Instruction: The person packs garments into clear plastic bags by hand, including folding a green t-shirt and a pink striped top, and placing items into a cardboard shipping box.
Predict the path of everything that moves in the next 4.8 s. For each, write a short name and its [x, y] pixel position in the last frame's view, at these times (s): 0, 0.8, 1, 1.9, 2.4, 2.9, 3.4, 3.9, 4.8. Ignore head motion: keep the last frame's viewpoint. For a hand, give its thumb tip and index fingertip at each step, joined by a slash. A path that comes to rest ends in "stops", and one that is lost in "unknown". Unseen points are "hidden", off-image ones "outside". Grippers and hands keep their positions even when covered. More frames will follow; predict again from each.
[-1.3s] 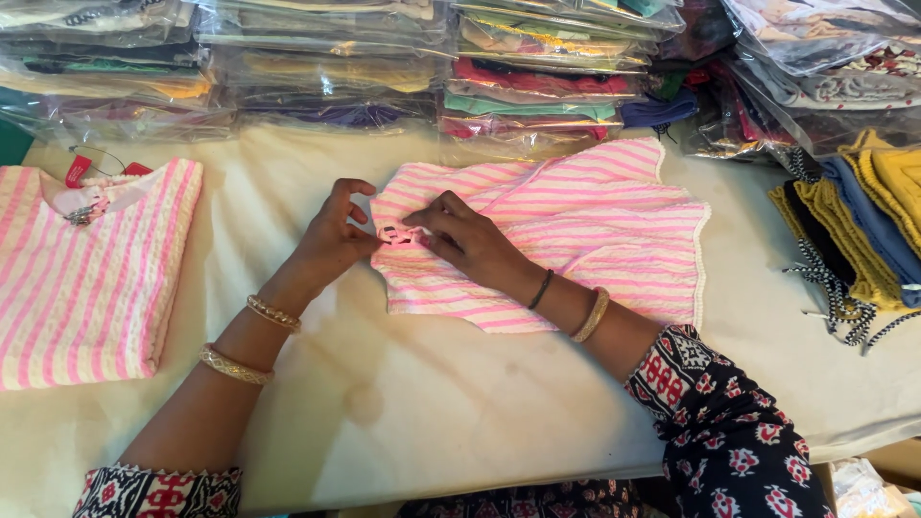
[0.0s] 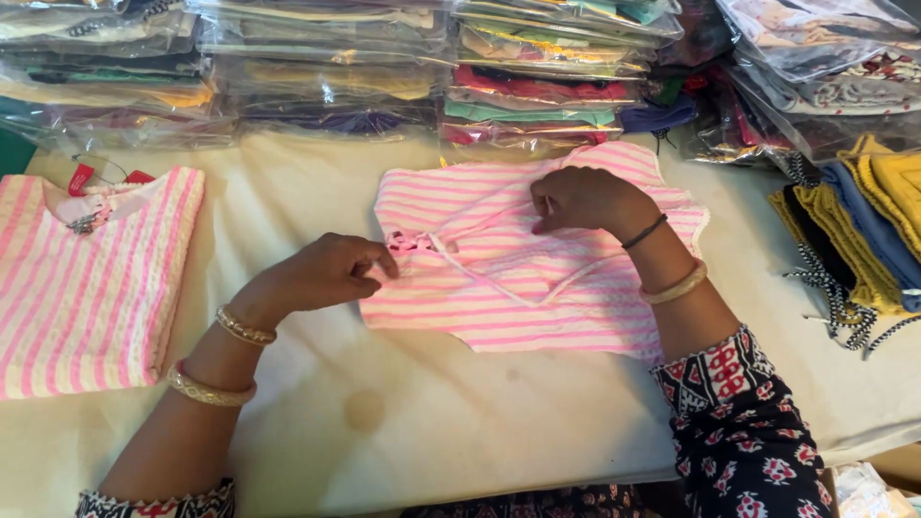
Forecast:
left hand: [367, 289]/[393, 273] [406, 256]/[409, 249] [407, 254]/[402, 246] [391, 262]/[391, 250] [375, 247]/[384, 241] [390, 260]/[392, 248] [371, 248]/[377, 231] [371, 251]/[367, 245] [368, 215]/[378, 209]
right hand: [536, 233]/[548, 214] [440, 254]/[423, 239] [432, 261]/[427, 240] [430, 259]/[417, 230] [443, 250]/[441, 234] [437, 257]/[418, 231] [438, 262]/[421, 227] [437, 262]/[422, 229] [438, 258]/[413, 228]

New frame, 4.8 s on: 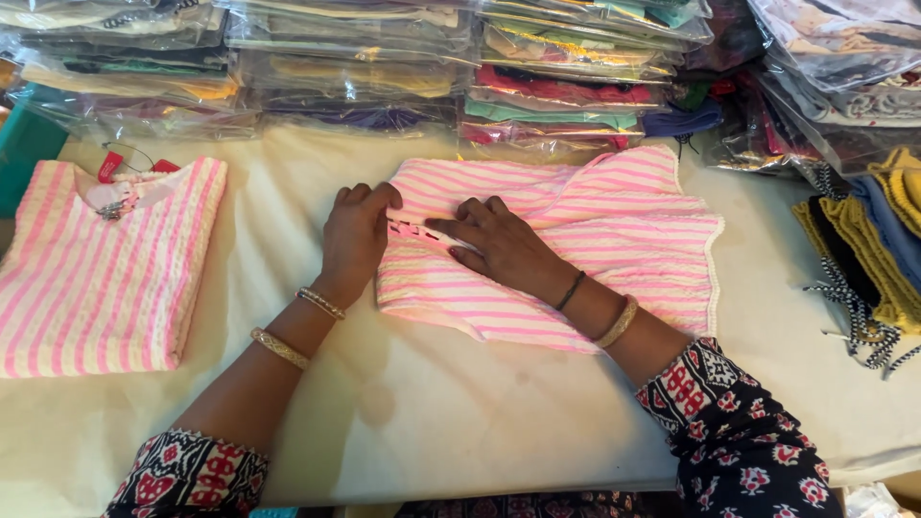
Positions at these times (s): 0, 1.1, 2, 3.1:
pink and white striped top: [555, 250] [565, 259] [560, 234] [575, 239]
left hand: [384, 209]/[395, 203] [459, 300]/[461, 234] [432, 164]/[418, 148] [419, 279]/[433, 267]
right hand: [453, 253]/[429, 223] [580, 162]/[596, 161] [677, 145]/[692, 132] [714, 354]/[706, 339]

